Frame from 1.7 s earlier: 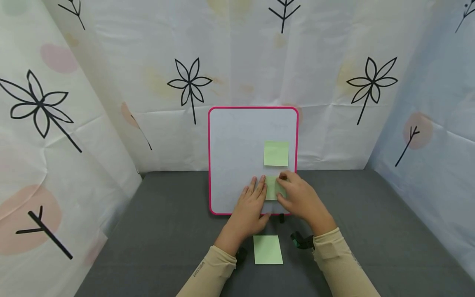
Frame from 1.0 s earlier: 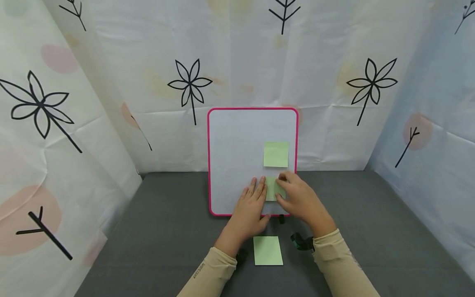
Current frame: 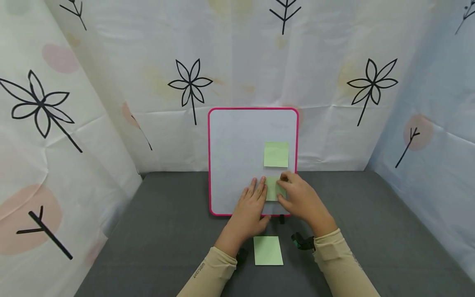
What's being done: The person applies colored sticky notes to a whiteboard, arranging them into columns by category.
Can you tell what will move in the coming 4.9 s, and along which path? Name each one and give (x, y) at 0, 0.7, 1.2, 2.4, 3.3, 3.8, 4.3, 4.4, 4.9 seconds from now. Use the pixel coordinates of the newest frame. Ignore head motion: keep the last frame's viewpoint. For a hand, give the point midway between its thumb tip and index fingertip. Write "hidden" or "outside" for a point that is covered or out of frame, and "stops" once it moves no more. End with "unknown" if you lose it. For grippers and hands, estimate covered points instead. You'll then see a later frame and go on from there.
right hand: (278, 189) (282, 188) (272, 191) (273, 193) (251, 213) (240, 234) (235, 249) (234, 252) (230, 257)

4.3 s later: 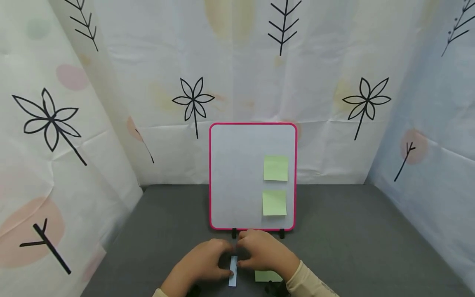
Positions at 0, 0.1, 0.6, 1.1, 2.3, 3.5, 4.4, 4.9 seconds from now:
right hand: (236, 262) (235, 265) (231, 270) (233, 274) (232, 275) (235, 265) (236, 259) (238, 259)

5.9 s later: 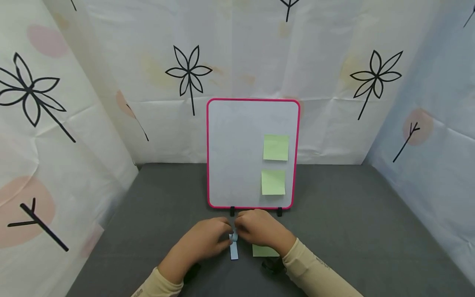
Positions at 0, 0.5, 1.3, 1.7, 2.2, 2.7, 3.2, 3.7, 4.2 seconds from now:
narrow light blue sticky note strip: (234, 244) (235, 240) (237, 236) (237, 232) (239, 230) (238, 228) (238, 227) (240, 224) (241, 222)
left hand: (231, 243) (232, 252) (232, 256) stops
right hand: (238, 234) (240, 234) (240, 234) (242, 232) (243, 230) (243, 229) (244, 227) (244, 223) (245, 221)

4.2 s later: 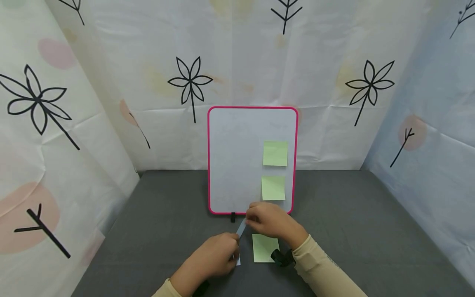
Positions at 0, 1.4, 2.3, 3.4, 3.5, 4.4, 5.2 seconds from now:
narrow light blue sticky note strip: (242, 227) (245, 203) (245, 153) stops
left hand: (233, 263) (232, 263) (234, 260) (232, 155) (232, 156) (237, 162) (237, 163)
right hand: (246, 226) (252, 207) (249, 158) (244, 158) (244, 159) (243, 168) (243, 162)

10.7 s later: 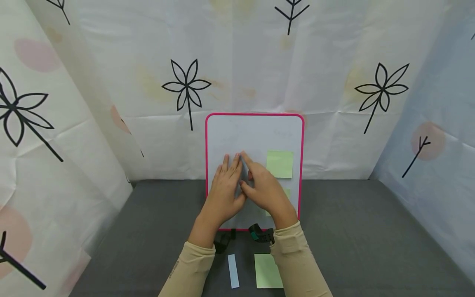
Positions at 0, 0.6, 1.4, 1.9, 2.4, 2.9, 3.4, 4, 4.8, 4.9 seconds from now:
right hand: (240, 168) (242, 168) (241, 171) (251, 175) (249, 180) (248, 185) (246, 186) stops

